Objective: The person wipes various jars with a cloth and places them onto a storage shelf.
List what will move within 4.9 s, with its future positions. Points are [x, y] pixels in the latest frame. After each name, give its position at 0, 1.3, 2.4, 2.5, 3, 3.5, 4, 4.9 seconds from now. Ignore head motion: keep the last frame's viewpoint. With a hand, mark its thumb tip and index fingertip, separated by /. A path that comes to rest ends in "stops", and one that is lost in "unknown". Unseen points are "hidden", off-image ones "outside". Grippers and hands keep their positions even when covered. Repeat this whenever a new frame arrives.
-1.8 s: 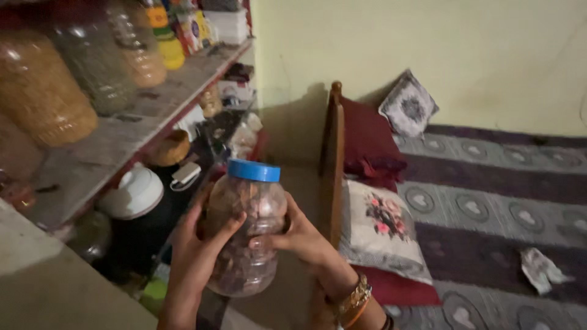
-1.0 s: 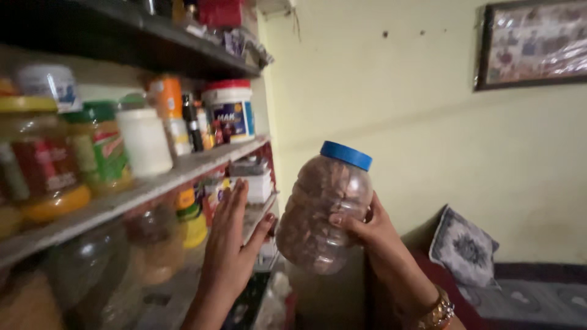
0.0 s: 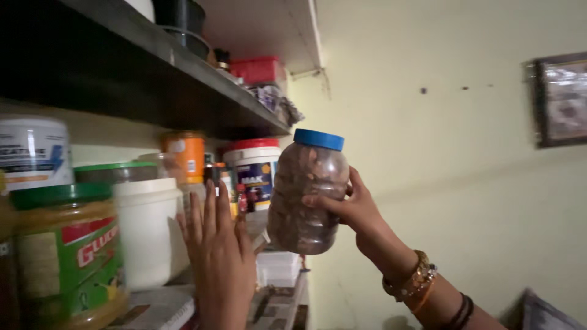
clear plastic jar with blue lid: [308, 192] [213, 188] [217, 188] [214, 188] [201, 205] [201, 205] hidden hidden
left hand: [241, 219]/[220, 186] [246, 254]/[230, 245] [254, 259]/[236, 250] [254, 257]/[235, 247] [271, 242]/[248, 217] [327, 271]/[302, 239] outside unknown
right hand: [310, 203]/[332, 166] [202, 227]/[205, 191] [209, 225]/[206, 192] [206, 228]/[207, 193] [265, 227]/[274, 206] [372, 267]/[379, 249] outside unknown

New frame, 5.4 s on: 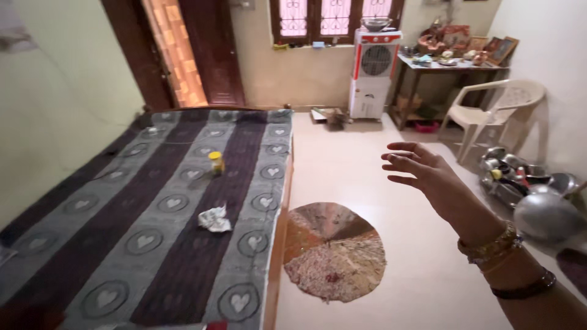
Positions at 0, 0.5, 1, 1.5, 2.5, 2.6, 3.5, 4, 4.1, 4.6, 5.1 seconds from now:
small honey jar with yellow lid: [216, 164] [216, 164] [216, 164] [216, 164] [216, 164] [216, 164] [211, 157] [177, 129] [166, 130] [185, 116] [176, 128]
crumpled white cloth: [215, 219] [215, 219] [215, 219] [222, 226] [216, 175] [210, 154] [210, 169] [183, 137] [179, 136] [209, 134] [211, 191]
left hand: [257, 219]/[253, 202] [245, 127]/[243, 117] [202, 117]/[197, 108] [218, 220]/[211, 219] [210, 168]/[213, 171] [207, 153]/[208, 155] [210, 179]/[200, 176] [190, 132]/[178, 136] [171, 128]/[164, 133] [177, 116]/[174, 118] [174, 128]/[165, 130]
right hand: [401, 159]/[391, 149] [344, 104]/[340, 104] [276, 89]/[273, 93] [248, 116]/[245, 121] [210, 147]/[206, 146] [206, 150]/[201, 147] [211, 162]/[205, 158] [183, 117]/[177, 125] [181, 117]/[175, 121] [195, 110]/[177, 122] [183, 165]/[182, 167]

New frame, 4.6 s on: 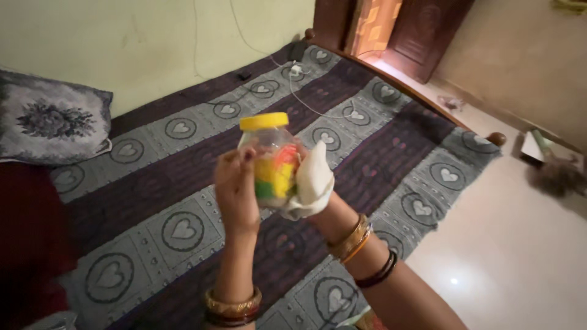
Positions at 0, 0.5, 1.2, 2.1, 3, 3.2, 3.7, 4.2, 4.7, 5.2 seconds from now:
small honey jar with yellow lid: [269, 161] [189, 234] outside hidden hidden hidden hidden hidden hidden hidden
crumpled white cloth: [312, 183] [261, 265] [262, 305] [262, 305] hidden hidden hidden hidden hidden hidden
left hand: [253, 156]/[254, 147] [174, 247]/[178, 214] outside unknown
right hand: [312, 136]/[263, 147] [229, 229]/[231, 222] [271, 314]/[265, 271] unknown

